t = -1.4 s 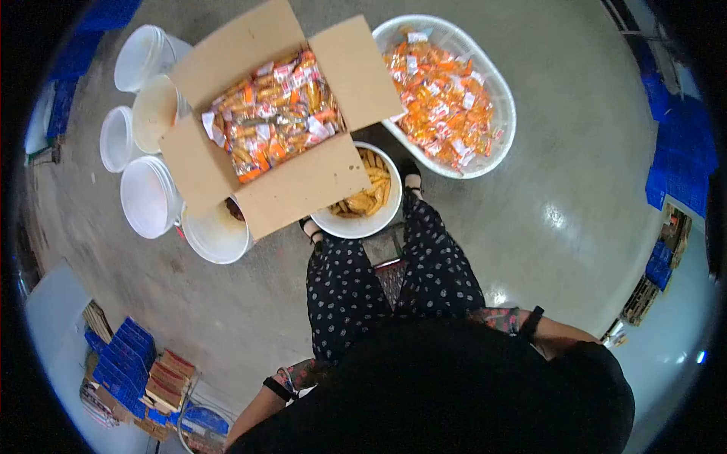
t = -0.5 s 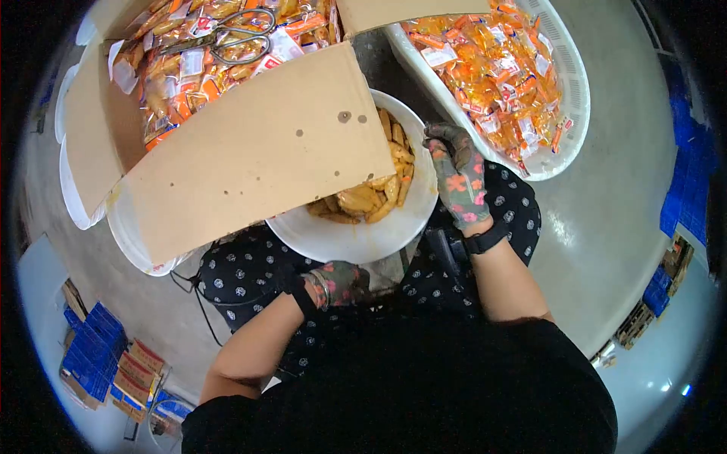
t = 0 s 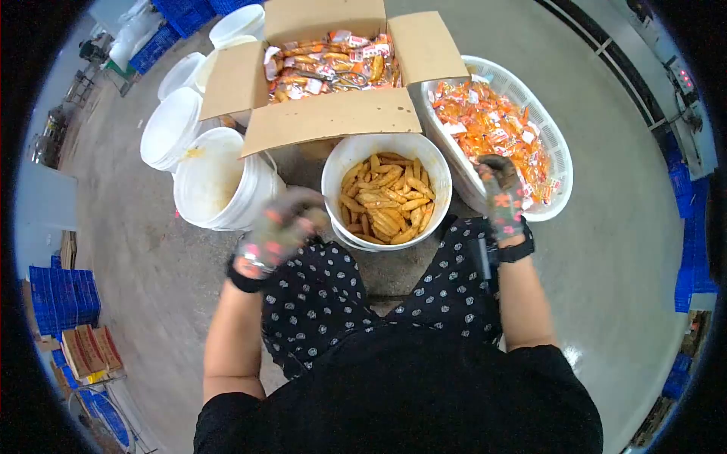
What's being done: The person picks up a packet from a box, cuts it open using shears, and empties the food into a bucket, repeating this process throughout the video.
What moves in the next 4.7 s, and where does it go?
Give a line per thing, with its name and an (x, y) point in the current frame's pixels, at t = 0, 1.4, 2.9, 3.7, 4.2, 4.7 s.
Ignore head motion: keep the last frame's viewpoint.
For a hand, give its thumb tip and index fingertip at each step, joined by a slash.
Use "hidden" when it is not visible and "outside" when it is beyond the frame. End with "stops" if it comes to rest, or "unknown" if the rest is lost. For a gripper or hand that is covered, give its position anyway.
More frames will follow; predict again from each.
metal shears: (335, 79) (326, 78) (444, 131) (441, 174) (431, 159) (411, 196)
left hand: (315, 224)/(321, 203) (279, 139)/(277, 130) (412, 149)/(421, 142) (288, 76)/(293, 75) (303, 90)/(304, 85) (344, 119)/(341, 102)
right hand: (483, 171)/(484, 162) (357, 85)/(350, 74) (463, 163)/(438, 147) (430, 194)/(432, 180) (432, 181)/(425, 172) (413, 223)/(411, 205)

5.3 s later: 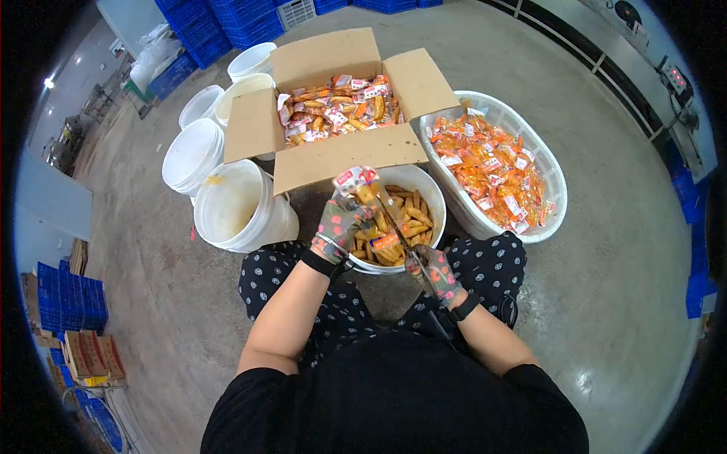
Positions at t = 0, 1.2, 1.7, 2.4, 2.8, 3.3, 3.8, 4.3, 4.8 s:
metal shears: (406, 244) (437, 224) (434, 223) (434, 224) (432, 219) (419, 238) (421, 244) (379, 237) (373, 224)
orange and clear food packet: (373, 210) (454, 167) hidden hidden hidden hidden hidden hidden hidden
orange and clear food packet: hidden hidden hidden hidden hidden hidden (327, 145) (326, 181) (344, 185)
left hand: (366, 207)/(367, 191) (455, 164)/(451, 160) (348, 102)/(350, 99) (305, 109)/(303, 113) (316, 137)/(304, 132) (306, 111)/(319, 104) (307, 155)/(310, 139) (308, 188)/(304, 165) (297, 190)/(322, 177)
right hand: (409, 260)/(409, 261) (445, 237)/(434, 246) (439, 238)/(429, 244) (429, 238)/(426, 246) (427, 233)/(425, 233) (426, 246)/(419, 233) (414, 244)/(410, 236) (387, 257)/(384, 257) (381, 252)/(379, 245)

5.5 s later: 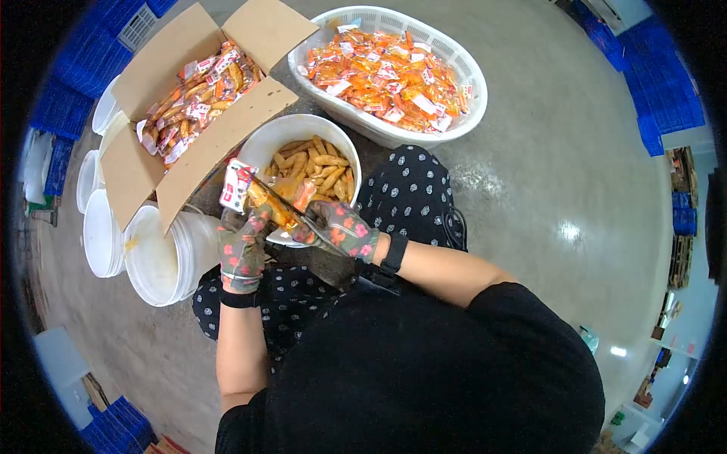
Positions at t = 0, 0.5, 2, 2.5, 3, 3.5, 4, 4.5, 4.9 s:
metal shears: (301, 218) (389, 149) hidden hidden hidden (222, 89) (286, 183) (258, 169) (365, 117)
orange and clear food packet: (267, 199) (256, 187) hidden hidden hidden hidden hidden hidden hidden
orange and clear food packet: hidden hidden hidden hidden hidden (217, 151) (192, 167) (226, 175) (249, 178)
left hand: (262, 214)/(253, 195) (248, 192)/(242, 177) unknown
right hand: (300, 236)/(303, 224) (372, 182)/(368, 160) unknown

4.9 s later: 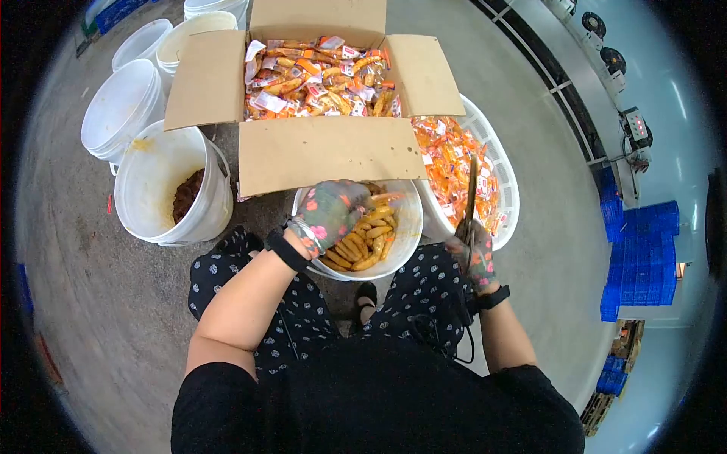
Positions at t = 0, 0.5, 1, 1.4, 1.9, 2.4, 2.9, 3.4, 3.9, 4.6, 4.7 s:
metal shears: (469, 216) (522, 193) (322, 54) (316, 41) (484, 161) (445, 224) (401, 229) (409, 221) (450, 195) (452, 103) (381, 71)
orange and clear food packet: (375, 204) (474, 197) hidden hidden hidden hidden hidden hidden hidden hidden hidden
orange and clear food packet: hidden hidden hidden (321, 60) (406, 176) (363, 155) (351, 162) (390, 198) (387, 226) hidden hidden
left hand: (362, 208)/(361, 198) (337, 177)/(342, 146) (308, 161)/(304, 134) (312, 157)/(311, 132) (362, 173)/(387, 176) (331, 160)/(334, 131) (330, 161)/(326, 135) (359, 191)/(371, 177) (373, 221)/(373, 205) (320, 168)/(322, 153) (320, 175)/(320, 166)
right hand: (446, 242)/(456, 230) (500, 200)/(513, 189) (332, 62)/(338, 59) (312, 58)/(322, 47) (426, 197)/(435, 175) (429, 251)/(431, 229) (396, 257)/(405, 251) (409, 245)/(408, 226) (418, 230)/(435, 207) (448, 124)/(457, 109) (386, 95)/(401, 81)

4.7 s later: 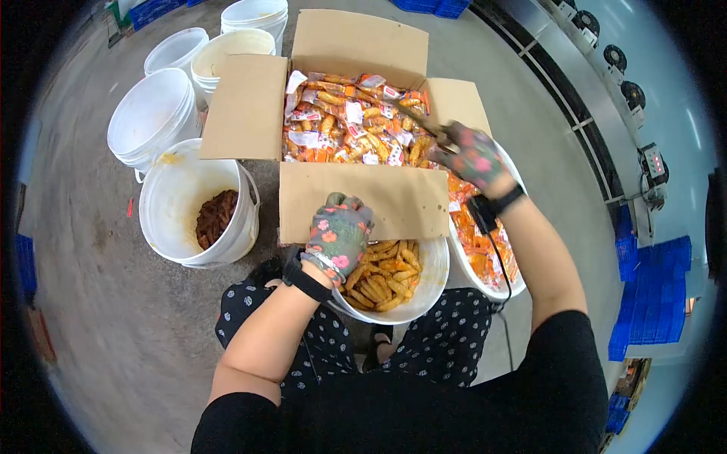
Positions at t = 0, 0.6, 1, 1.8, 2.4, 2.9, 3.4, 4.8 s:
metal shears: (429, 128) (397, 66) (483, 189) (466, 228) (420, 278) (428, 270) (436, 270) (362, 85)
orange and clear food packet: hidden (391, 110) (392, 187) (411, 253) (388, 206) (401, 215) (422, 234) hidden
left hand: (361, 229)/(362, 220) (359, 221)/(363, 206) (369, 213)/(368, 192) (412, 253)/(419, 245) (369, 217)/(371, 194) (385, 221)/(381, 195) (403, 246)/(405, 224) (384, 234)/(390, 214)
right hand: (433, 155)/(447, 140) (396, 89)/(408, 82) (440, 217)/(435, 207) (454, 243)/(462, 213) (417, 301)/(421, 291) (423, 288)/(420, 279) (425, 292)/(431, 269) (384, 104)/(391, 87)

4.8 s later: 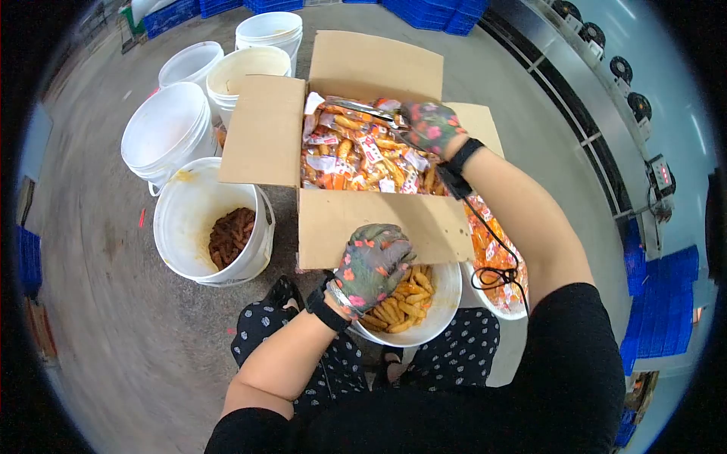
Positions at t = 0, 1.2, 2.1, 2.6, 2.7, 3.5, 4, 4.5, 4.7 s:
metal shears: (381, 113) (349, 96) (500, 324) (477, 339) (480, 335) (482, 335) (487, 279) (565, 278) (561, 289)
orange and clear food packet: hidden hidden (455, 254) (480, 291) (489, 299) (455, 295) (464, 293) (537, 288) hidden
left hand: (403, 265)/(409, 246) (388, 251)/(390, 231) (446, 260)/(442, 233) (476, 299)/(469, 271) (478, 309)/(475, 281) (428, 292)/(435, 279) (440, 292)/(447, 279) (348, 142)/(353, 139) (350, 131)/(350, 126)
right hand: (403, 133)/(409, 116) (363, 119)/(373, 106) (490, 341)/(496, 321) (469, 359)/(470, 348) (473, 360)/(472, 349) (478, 355)/(474, 348) (480, 301)/(493, 278) (551, 284)/(558, 275) (546, 293)/(553, 287)

